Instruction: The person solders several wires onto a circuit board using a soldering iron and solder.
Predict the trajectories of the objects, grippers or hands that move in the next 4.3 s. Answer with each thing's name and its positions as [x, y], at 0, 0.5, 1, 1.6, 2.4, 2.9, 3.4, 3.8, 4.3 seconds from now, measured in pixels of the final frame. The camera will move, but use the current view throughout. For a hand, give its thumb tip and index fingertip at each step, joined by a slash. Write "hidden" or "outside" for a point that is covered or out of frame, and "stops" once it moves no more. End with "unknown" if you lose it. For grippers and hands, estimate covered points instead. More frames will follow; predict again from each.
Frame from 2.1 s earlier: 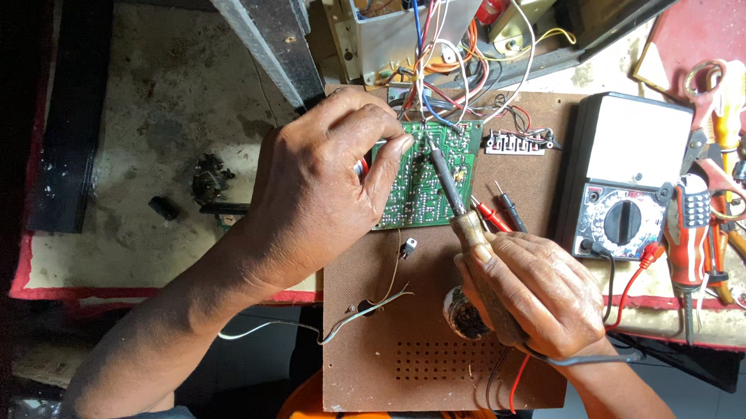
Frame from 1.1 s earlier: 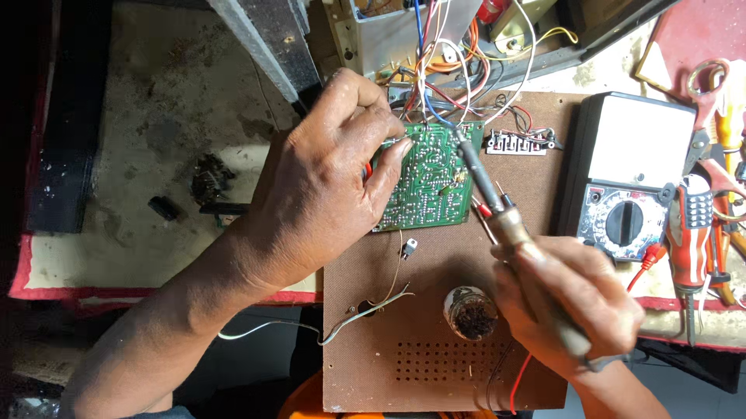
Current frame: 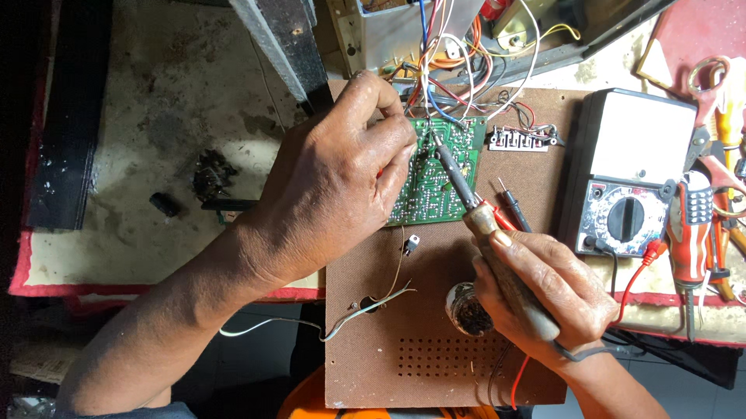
wooden-handled soldering iron: [490, 234] [477, 238] [472, 237] [473, 237] [472, 238] [474, 238] [473, 238] [473, 238] [483, 238]
red solder spool: hidden hidden hidden hidden [327, 212] [338, 201] stops
left hand: [402, 136]/[394, 154] [402, 137]/[394, 152] [402, 135]/[394, 152] [403, 129]/[394, 148] [369, 194]/[372, 170] [379, 187]/[371, 197] [385, 188]/[371, 199] [383, 188]/[373, 197] [382, 185]/[368, 200]
right hand: [484, 261]/[499, 243] [469, 268]/[483, 245] [464, 270]/[470, 247] [465, 272]/[470, 246] [467, 273]/[473, 247] [464, 273]/[474, 246] [466, 275]/[474, 247] [464, 272]/[473, 247] [477, 275]/[486, 246]

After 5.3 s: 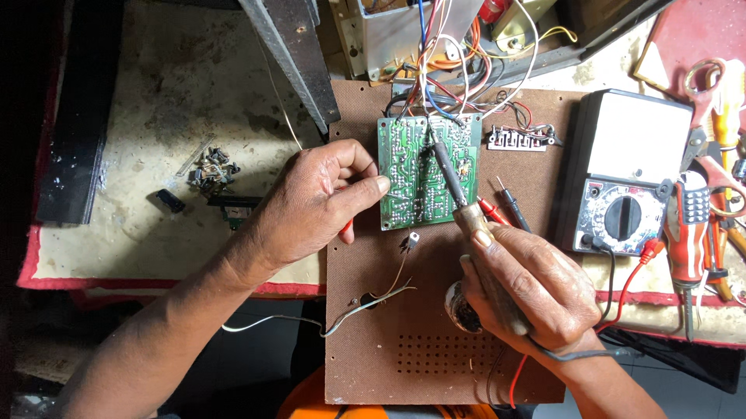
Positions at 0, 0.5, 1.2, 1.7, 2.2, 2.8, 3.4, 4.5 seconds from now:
wooden-handled soldering iron: [477, 233] [608, 265] hidden hidden [724, 404] [724, 404] [725, 401] [651, 377]
red solder spool: [345, 221] [337, 195] hidden hidden [355, 280] [363, 265] hidden [358, 262]
left hand: [385, 183]/[375, 193] [380, 181]/[374, 170] outside/[411, 397] [390, 362]/[385, 377] [386, 251]/[380, 251] [403, 236]/[380, 247] [414, 256]/[411, 257] [428, 172]/[436, 167]
right hand: [471, 267]/[481, 243] [598, 297]/[640, 289] outside/[721, 404] outside outside/[708, 383] outside/[736, 412] outside/[743, 413] [628, 385]/[675, 388]

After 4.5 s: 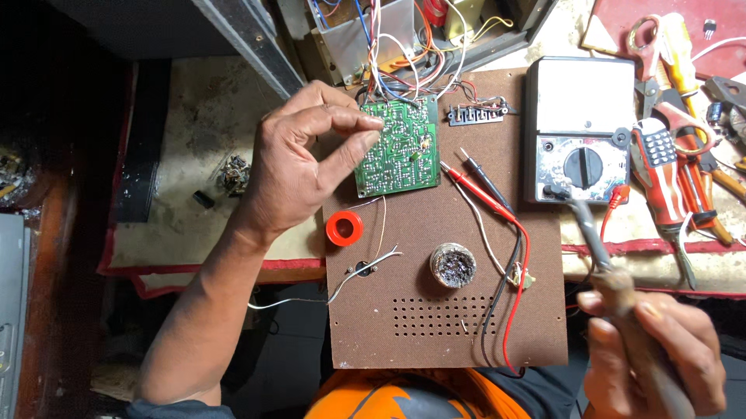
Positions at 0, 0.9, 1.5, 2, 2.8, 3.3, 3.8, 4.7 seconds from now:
wooden-handled soldering iron: [621, 305] [477, 222] [463, 210] [459, 207] [455, 197] [454, 196] [493, 205] [493, 206]
left hand: [375, 132]/[379, 126] [390, 88]/[394, 92] [396, 94]/[399, 94] [395, 93]/[401, 93] [393, 99]/[399, 98] [394, 97]/[401, 95] [391, 98]/[404, 92] [384, 98]/[397, 99]
right hand: [602, 317]/[643, 310] [480, 260]/[486, 224] [464, 238]/[469, 212] [462, 234]/[466, 210] [459, 223]/[463, 199] [456, 225]/[462, 200] [498, 228]/[505, 208] [499, 229]/[505, 208]

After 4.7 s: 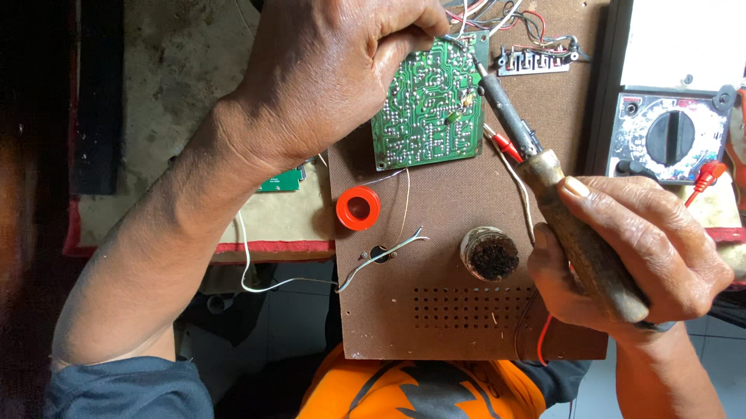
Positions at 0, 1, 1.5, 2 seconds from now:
wooden-handled soldering iron: [552, 189] [556, 192] [567, 193] [566, 195]
right hand: [557, 218]/[570, 193] [551, 228]/[577, 199] [563, 228]/[595, 195] [561, 229]/[592, 197]

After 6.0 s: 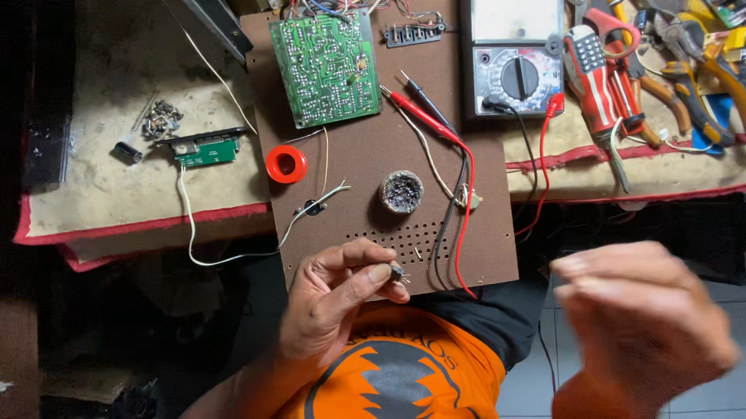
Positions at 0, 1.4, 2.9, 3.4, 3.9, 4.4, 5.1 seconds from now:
small black three-legged transistor: [396, 272] [376, 272] [371, 252] [403, 268] [414, 282] [413, 286] [413, 292]
orange-handled pliers: [660, 91] [660, 91] hidden [500, 301] [465, 292] [464, 294] [467, 301]
left hand: [382, 274]/[391, 260] [373, 285]/[369, 274] [367, 263]/[365, 248] [395, 281]/[396, 264] [402, 294]/[403, 276] [403, 296]/[404, 280] [401, 301]/[404, 286]
right hand: [571, 279]/[594, 281] [691, 127]/[688, 114] [693, 154]/[689, 152] [483, 304]/[492, 323] [449, 301]/[470, 302] [449, 303]/[471, 302] [456, 299]/[476, 304]

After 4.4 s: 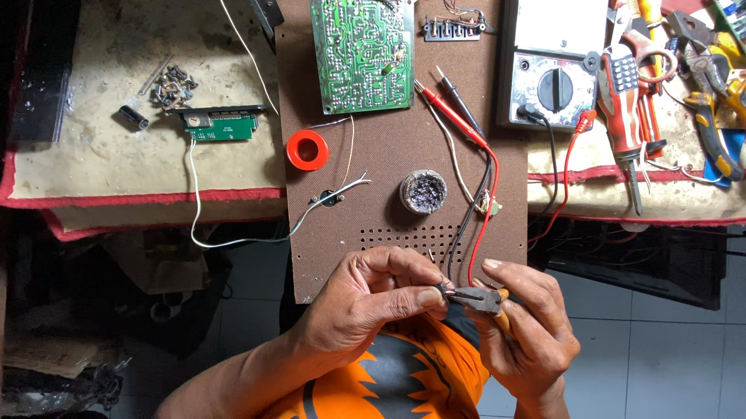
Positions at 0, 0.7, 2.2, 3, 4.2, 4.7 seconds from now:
small black three-legged transistor: [444, 290] [442, 295] [443, 296] [450, 294] [450, 301] [449, 304]
orange-handled pliers: [491, 301] [492, 308] [483, 317] [480, 317] [496, 310] [494, 314]
left hand: [434, 298]/[435, 283] [429, 303]/[432, 288] [431, 310]/[427, 296] [438, 306]/[434, 296] [434, 309]/[439, 295] [436, 312]/[444, 299]
right hand: [474, 309]/[494, 310] [481, 306]/[499, 312] [473, 316]/[496, 334] [462, 314]/[482, 329] [478, 301]/[489, 293] [481, 309]/[497, 315]

